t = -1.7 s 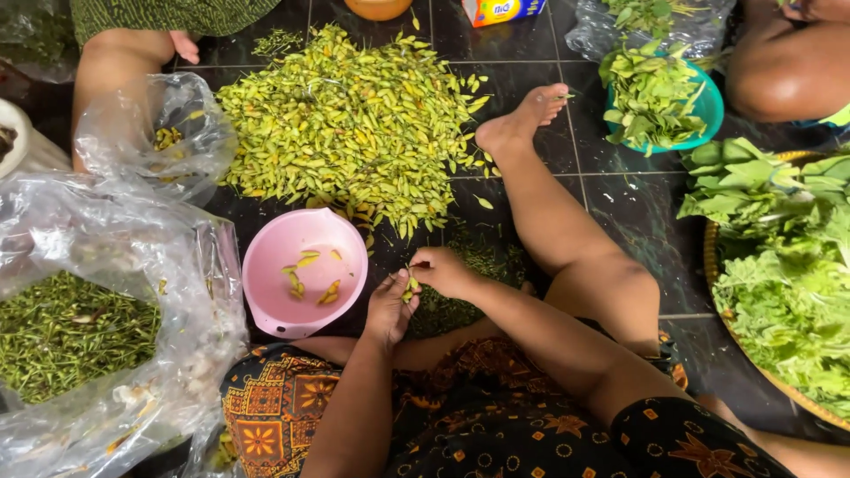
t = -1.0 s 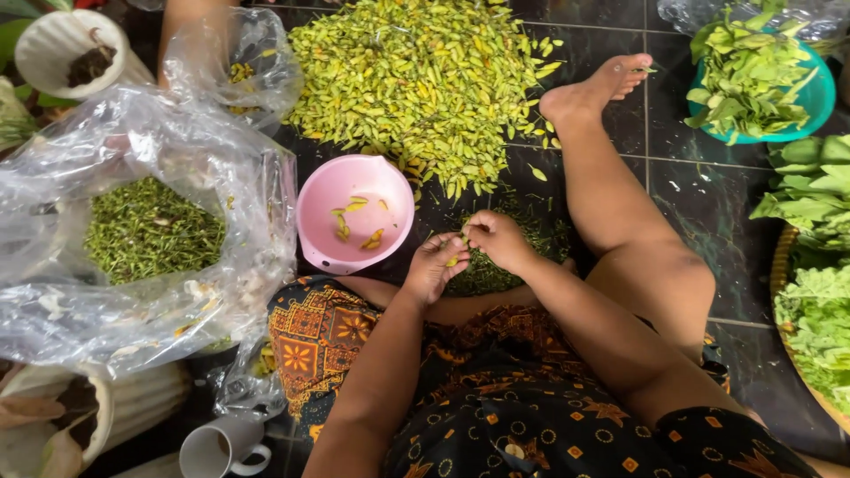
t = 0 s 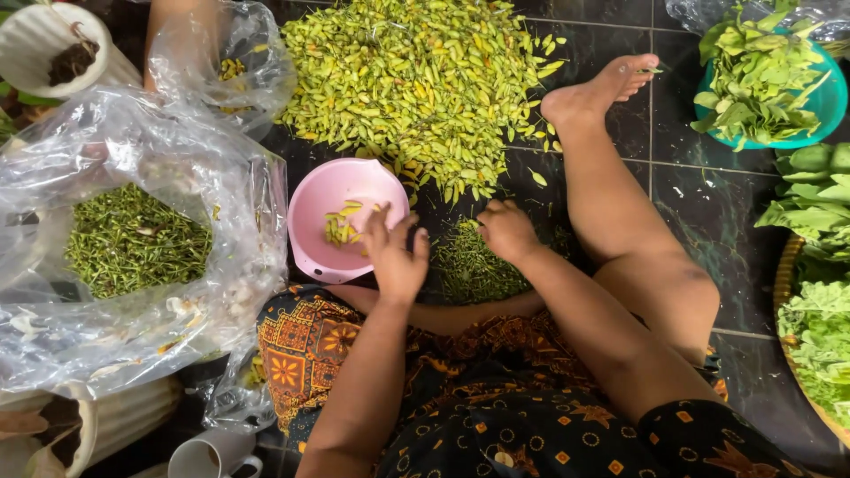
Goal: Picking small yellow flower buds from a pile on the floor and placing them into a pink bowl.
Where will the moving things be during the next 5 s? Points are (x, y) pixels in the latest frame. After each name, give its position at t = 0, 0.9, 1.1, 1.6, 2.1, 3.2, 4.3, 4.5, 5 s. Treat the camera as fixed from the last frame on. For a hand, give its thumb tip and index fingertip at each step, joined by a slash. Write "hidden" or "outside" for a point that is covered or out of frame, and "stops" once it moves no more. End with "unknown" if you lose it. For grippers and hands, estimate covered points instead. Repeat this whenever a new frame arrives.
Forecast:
small bunch of yellow-green buds: hidden (446, 251) (444, 246) (460, 267) (441, 267) (451, 258) (441, 262) (439, 262) hidden
left hand: (423, 232)/(415, 219) (438, 244)/(441, 242) (439, 242)/(441, 235) (443, 244)/(450, 253) (429, 242)/(445, 263) (443, 244)/(442, 242) (442, 242)/(441, 237) (423, 229)/(442, 238) (410, 243)/(434, 245)
right hand: (483, 229)/(483, 222) (455, 253)/(450, 253) (464, 250)/(459, 252) (461, 262)/(458, 261) (465, 227)/(464, 226) (469, 226)/(470, 227) (533, 191)/(535, 184) (478, 215)/(482, 211) (433, 278)/(432, 277)

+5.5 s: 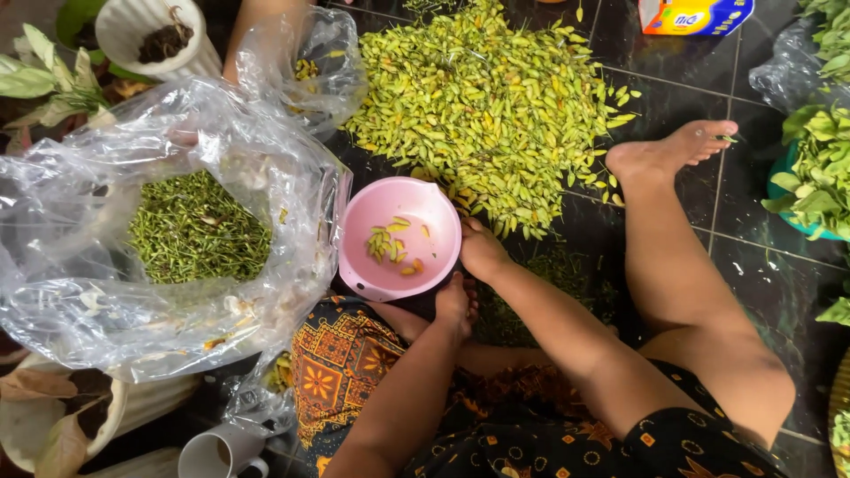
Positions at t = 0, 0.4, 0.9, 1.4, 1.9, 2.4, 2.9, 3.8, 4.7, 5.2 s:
left hand: (454, 273)/(471, 283) (458, 267)/(476, 277) (458, 266)/(478, 285) (458, 268)/(478, 282) (476, 268)/(487, 293) (479, 268)/(489, 286) (477, 265)/(493, 287) (418, 220)/(417, 208) (480, 270)/(486, 261) (481, 268)/(487, 261)
right hand: (453, 240)/(448, 231) (484, 266)/(480, 261) (476, 307)/(476, 307) (499, 245)/(501, 239) (484, 310)/(486, 310) (517, 225)/(513, 216) (491, 292)/(492, 293) (512, 234)/(520, 229) (525, 256)/(526, 253) (517, 257)/(520, 259)

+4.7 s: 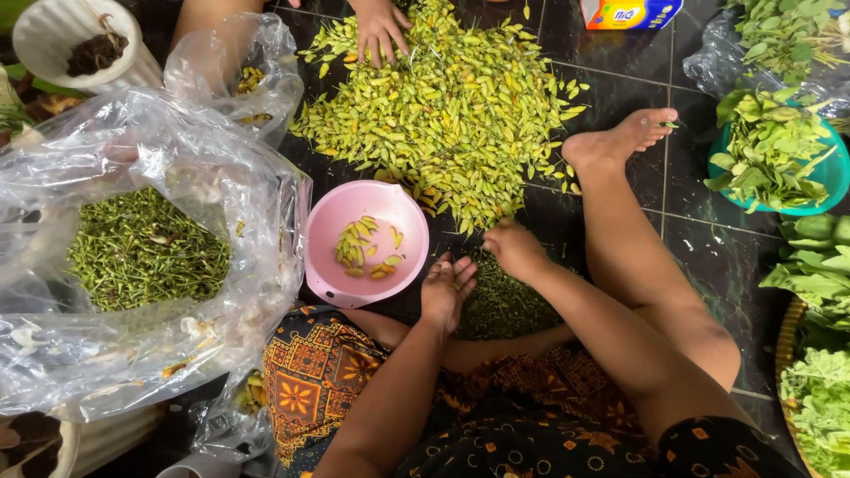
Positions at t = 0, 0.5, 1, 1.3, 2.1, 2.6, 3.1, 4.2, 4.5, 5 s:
small bunch of yellow-green buds: hidden hidden (470, 280) (456, 278) (450, 287) hidden hidden (463, 283) (465, 290) (379, 242)
left hand: (442, 264)/(447, 255) (443, 261)/(448, 254) (450, 265)/(447, 254) (442, 258)/(457, 269) (440, 256)/(455, 269) (434, 255)/(449, 276) (429, 253)/(451, 270) (465, 262)/(466, 267) (472, 260)/(475, 269) (403, 230)/(376, 204)
right hand: (484, 246)/(485, 243) (477, 248)/(480, 250) (474, 271)/(475, 271) (457, 284)/(459, 277) (474, 241)/(479, 236) (450, 282)/(452, 283) (474, 222)/(479, 216) (474, 279)/(473, 279) (490, 289)/(492, 293) (469, 228)/(459, 225)

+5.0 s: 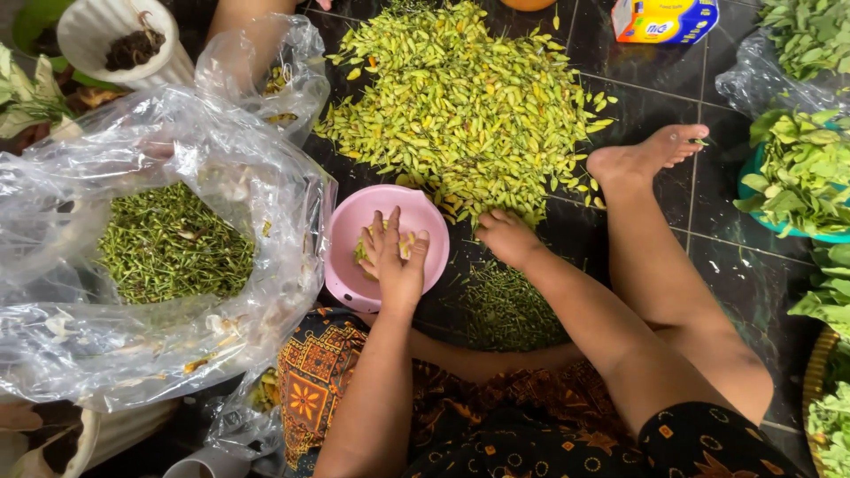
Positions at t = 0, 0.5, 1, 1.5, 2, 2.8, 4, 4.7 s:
small bunch of yellow-green buds: hidden (494, 270) (500, 287) (497, 289) (487, 286) (486, 288) (476, 292) (470, 287)
left hand: (429, 236)/(402, 209) (482, 263)/(483, 266) (491, 275)/(492, 275) (497, 280)/(492, 278) (489, 271)/(494, 269) (474, 263)/(485, 286) (472, 267)/(480, 290) (461, 259)/(478, 277)
right hand: (490, 235)/(481, 232) (495, 262)/(495, 259) (504, 277)/(504, 278) (499, 281)/(498, 277) (525, 258)/(515, 252) (490, 284)/(490, 282) (479, 287)/(478, 283) (506, 247)/(504, 250)

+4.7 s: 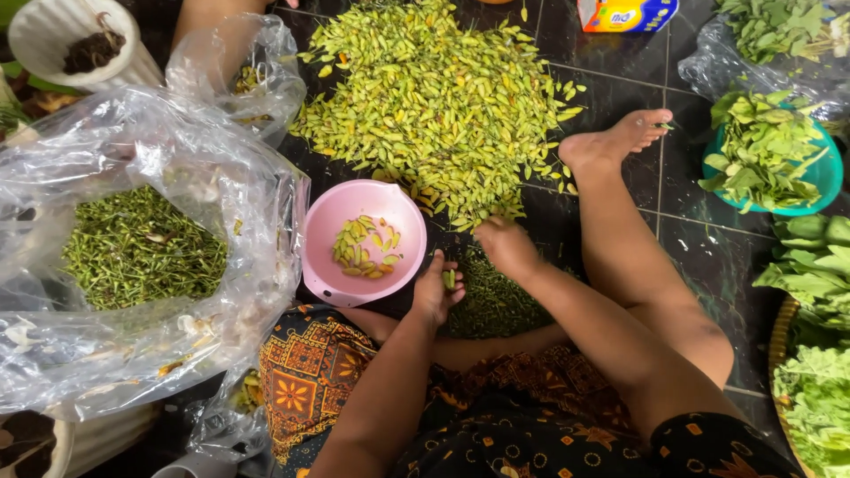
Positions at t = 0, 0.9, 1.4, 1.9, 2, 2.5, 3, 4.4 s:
left hand: (439, 251)/(456, 268) (454, 250)/(460, 274) (460, 255)/(458, 264) (452, 250)/(455, 260) (450, 248)/(454, 257) (440, 247)/(453, 262) (441, 244)/(448, 265) (449, 252)/(461, 269)
right hand: (483, 237)/(481, 240) (499, 241)/(510, 237) (475, 269)/(481, 277) (487, 259)/(488, 267) (489, 228)/(488, 233) (468, 246)/(469, 244) (480, 247)/(479, 244) (503, 226)/(507, 216)

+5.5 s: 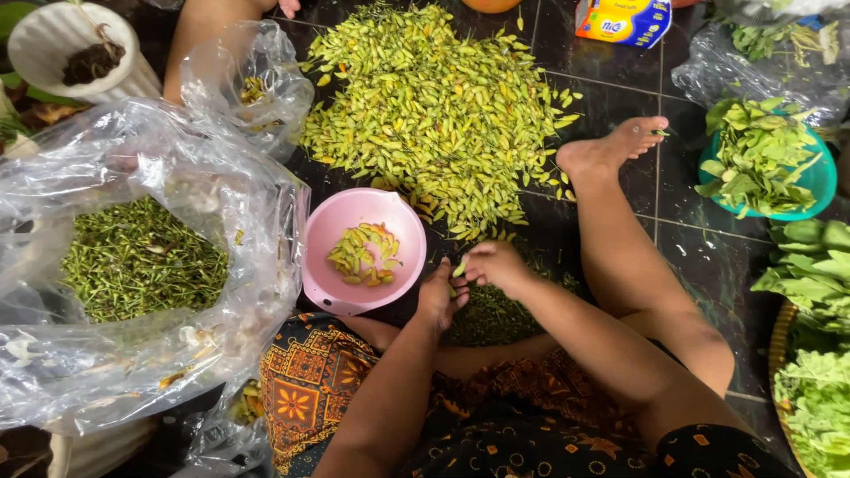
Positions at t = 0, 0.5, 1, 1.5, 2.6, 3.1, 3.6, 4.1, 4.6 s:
small bunch of yellow-green buds: (457, 274) (456, 275) (456, 276) (455, 278) (463, 286) (459, 287) (441, 283) (452, 283) (449, 284)
left hand: (445, 258)/(457, 271) (446, 268)/(459, 285) (424, 255)/(450, 275) (444, 256)/(455, 280) (455, 259)/(464, 280) (452, 263)/(459, 283) (425, 254)/(447, 271) (439, 253)/(451, 277) (445, 255)/(456, 269)
right hand: (465, 257)/(468, 258) (477, 261)/(474, 258) (503, 242)/(504, 241) (454, 277)/(457, 277) (463, 278)/(466, 275) (470, 274)/(470, 277) (479, 250)/(483, 247) (458, 284)/(459, 283) (480, 244)/(482, 241)

